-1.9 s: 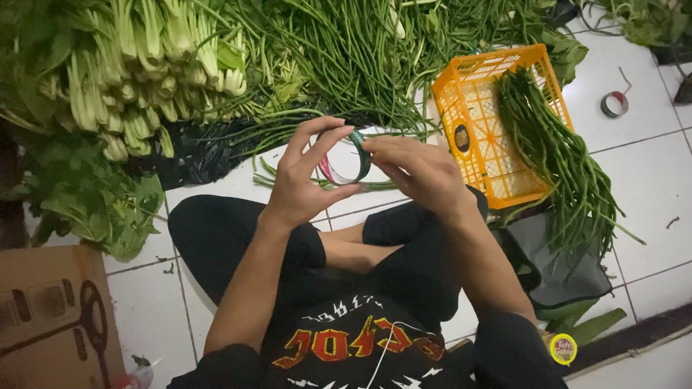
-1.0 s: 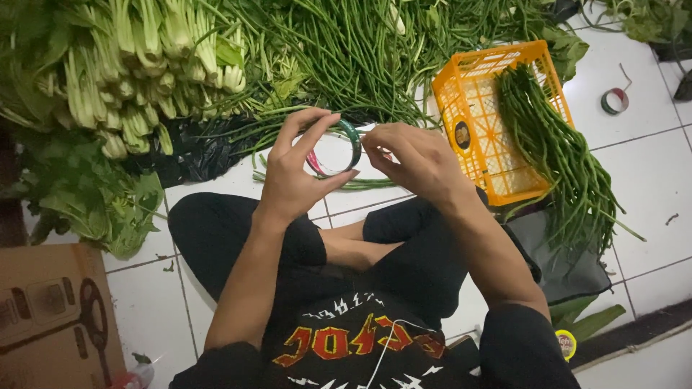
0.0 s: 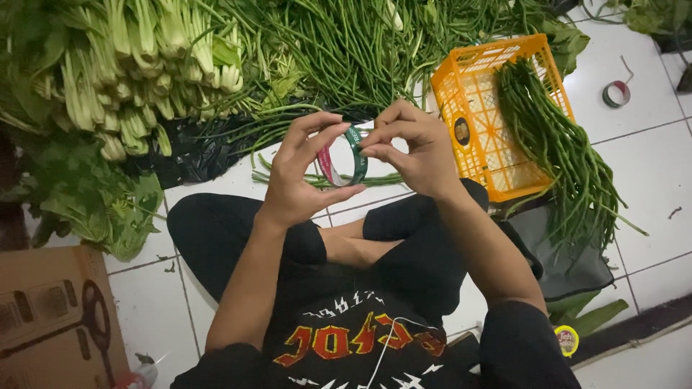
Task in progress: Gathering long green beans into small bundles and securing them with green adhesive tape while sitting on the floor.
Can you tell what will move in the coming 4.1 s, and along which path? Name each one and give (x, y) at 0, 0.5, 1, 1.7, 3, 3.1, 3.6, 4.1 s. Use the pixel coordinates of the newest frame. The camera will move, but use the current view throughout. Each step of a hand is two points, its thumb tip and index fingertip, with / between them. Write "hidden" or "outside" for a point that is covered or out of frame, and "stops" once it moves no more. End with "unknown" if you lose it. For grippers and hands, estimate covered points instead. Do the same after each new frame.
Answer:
left hand: (366, 185)/(348, 126) (368, 186)/(350, 134) (368, 181)/(346, 137) (366, 171)/(347, 131) (368, 178)/(357, 134) (368, 178)/(356, 132) (364, 171)/(347, 122) (368, 178)/(353, 128)
right hand: (361, 150)/(365, 144) (366, 169)/(385, 148) (365, 170)/(380, 161) (358, 169)/(374, 161) (366, 156)/(379, 106) (362, 152)/(373, 112) (362, 143)/(383, 128) (366, 147)/(380, 105)

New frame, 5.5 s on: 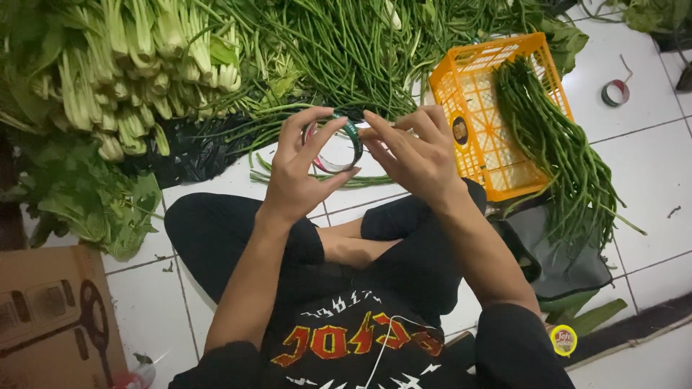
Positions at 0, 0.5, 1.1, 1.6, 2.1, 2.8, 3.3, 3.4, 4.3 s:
green printed tape roll: (334, 145) (334, 142) (340, 149) (345, 153) (338, 151) (349, 166) (348, 166) (346, 166) (344, 174)
left hand: (357, 165)/(347, 120) (358, 160)/(341, 111) (362, 172)/(347, 122) (361, 179)/(352, 126) (358, 173)/(338, 126) (364, 192)/(355, 140) (357, 195)/(352, 144) (357, 193)/(349, 144) (356, 188)/(347, 149)
right hand: (372, 129)/(364, 112) (372, 131)/(367, 110) (353, 142)/(356, 130) (353, 130)/(357, 129) (360, 127)/(362, 131) (365, 124)/(371, 124) (440, 106)/(440, 97) (454, 111)/(455, 102) (477, 162)/(477, 168)

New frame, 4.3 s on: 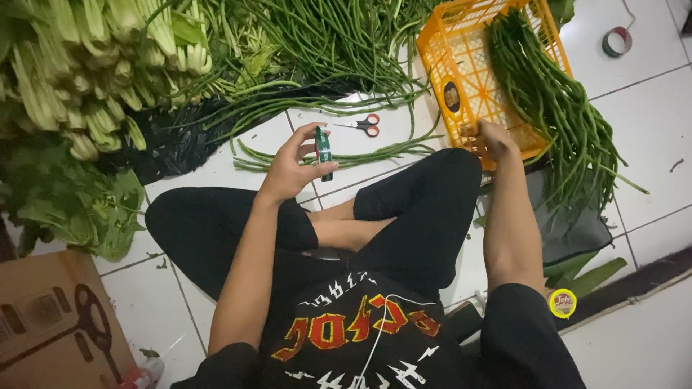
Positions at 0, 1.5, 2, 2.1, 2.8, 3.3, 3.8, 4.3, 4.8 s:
green printed tape roll: (323, 152) (327, 152) (328, 152) (326, 149) (325, 151) (334, 154) (333, 158) (329, 164) (332, 176)
left hand: (337, 167)/(325, 125) (341, 180)/(330, 130) (339, 176)/(330, 127) (338, 173)/(330, 126) (341, 173)/(326, 127) (341, 175)/(339, 131) (344, 171)/(335, 121) (344, 174)/(345, 134) (342, 181)/(343, 143)
right hand: (472, 127)/(472, 133) (331, 121)/(357, 43) (331, 117)/(365, 33) (334, 114)/(369, 29) (346, 104)/(378, 16) (341, 103)/(375, 15) (342, 95)/(380, 14) (341, 91)/(381, 16) (324, 88)/(343, 28)

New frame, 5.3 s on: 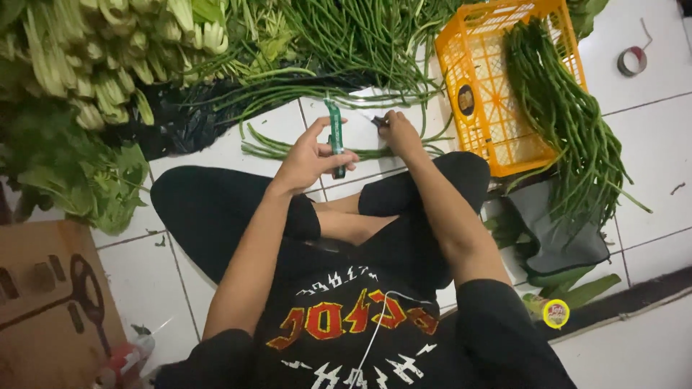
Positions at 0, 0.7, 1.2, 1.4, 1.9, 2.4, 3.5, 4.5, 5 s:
green printed tape roll: (337, 157) (325, 148) (332, 150) (331, 151) (327, 154) (328, 158) (343, 174) (343, 173) (308, 123)
red and black scissors: (379, 122) (389, 121) (367, 132) (366, 132) (367, 128) (370, 135) (377, 127) stops
strip of green tape: hidden hidden hidden hidden (322, 106) (319, 112) (349, 138) (358, 126) (371, 97)
left hand: (349, 160)/(344, 121) (342, 151)/(336, 111) (347, 153)/(342, 113) (348, 154)/(343, 112) (345, 157)/(333, 106) (343, 161)/(323, 101) (354, 187)/(354, 145) (355, 187)/(352, 133) (303, 153)/(315, 109)
right hand: (382, 135)/(385, 121) (399, 130)/(394, 110) (390, 147)/(375, 123) (386, 143)/(372, 121) (384, 138)/(384, 114) (387, 150)/(385, 130) (379, 117)/(378, 104) (367, 103)/(367, 61) (389, 87)/(400, 61)

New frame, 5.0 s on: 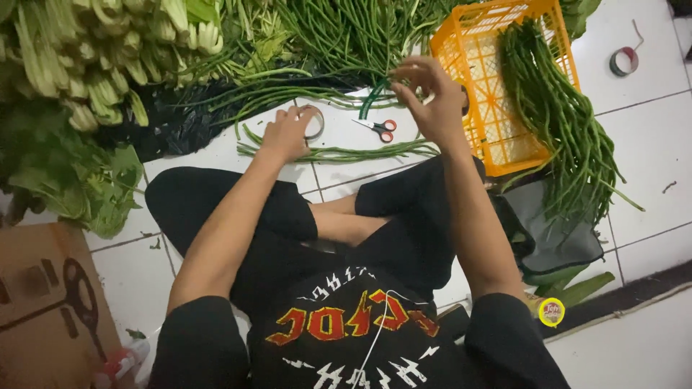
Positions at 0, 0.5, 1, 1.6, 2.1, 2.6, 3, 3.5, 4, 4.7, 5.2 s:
strip of green tape: (372, 97) (347, 98) hidden hidden hidden hidden hidden hidden hidden (336, 53) (298, 75)
small bunch of long green beans: (348, 155) (348, 155) (336, 151) (324, 124) (316, 120) (312, 127) (312, 130) (302, 126) (302, 126) (274, 139) (265, 148)
left hand: (302, 153)/(314, 109) (264, 151)/(268, 145) (302, 129)/(307, 128) (267, 142)/(258, 150) (283, 126)/(281, 121) (307, 123)/(311, 121) (327, 139)/(320, 121) (329, 130)/(319, 124) (339, 129)/(325, 106) (323, 116)/(318, 138) (335, 126)/(332, 138)
right hand: (390, 88)/(401, 62) (347, 124)/(352, 95) (305, 163)/(312, 129) (321, 122)/(330, 133) (316, 126)/(327, 134) (324, 141)/(325, 139) (326, 146)/(326, 140) (324, 142)/(326, 131) (322, 145)/(324, 144) (324, 115)/(327, 98) (310, 113)/(311, 107)

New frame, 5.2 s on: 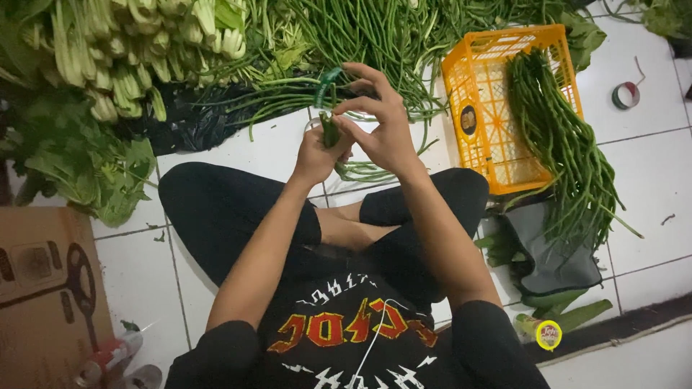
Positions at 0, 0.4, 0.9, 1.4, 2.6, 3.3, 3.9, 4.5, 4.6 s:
strip of green tape: (325, 85) (340, 97) (326, 76) (325, 82) hidden (336, 108) (340, 102) (322, 111) (321, 111)
small bunch of long green beans: (332, 138) (324, 137) (339, 142) (333, 143) (341, 148) (326, 154) (326, 148) stops
left hand: (352, 136)/(349, 147) (341, 129)/(337, 139) (358, 147)/(352, 153) (352, 128)/(346, 149) (313, 103)/(323, 145) (323, 104)/(315, 145) (279, 96)/(309, 109) (272, 100)/(294, 126) (271, 100)/(292, 125)
right hand: (333, 122)/(335, 116) (347, 126)/(344, 104) (337, 106)/(334, 103) (341, 118)/(335, 89) (350, 166)/(352, 161) (340, 134)/(338, 105) (349, 115)/(366, 74) (320, 127)/(352, 71) (319, 128)/(351, 71)

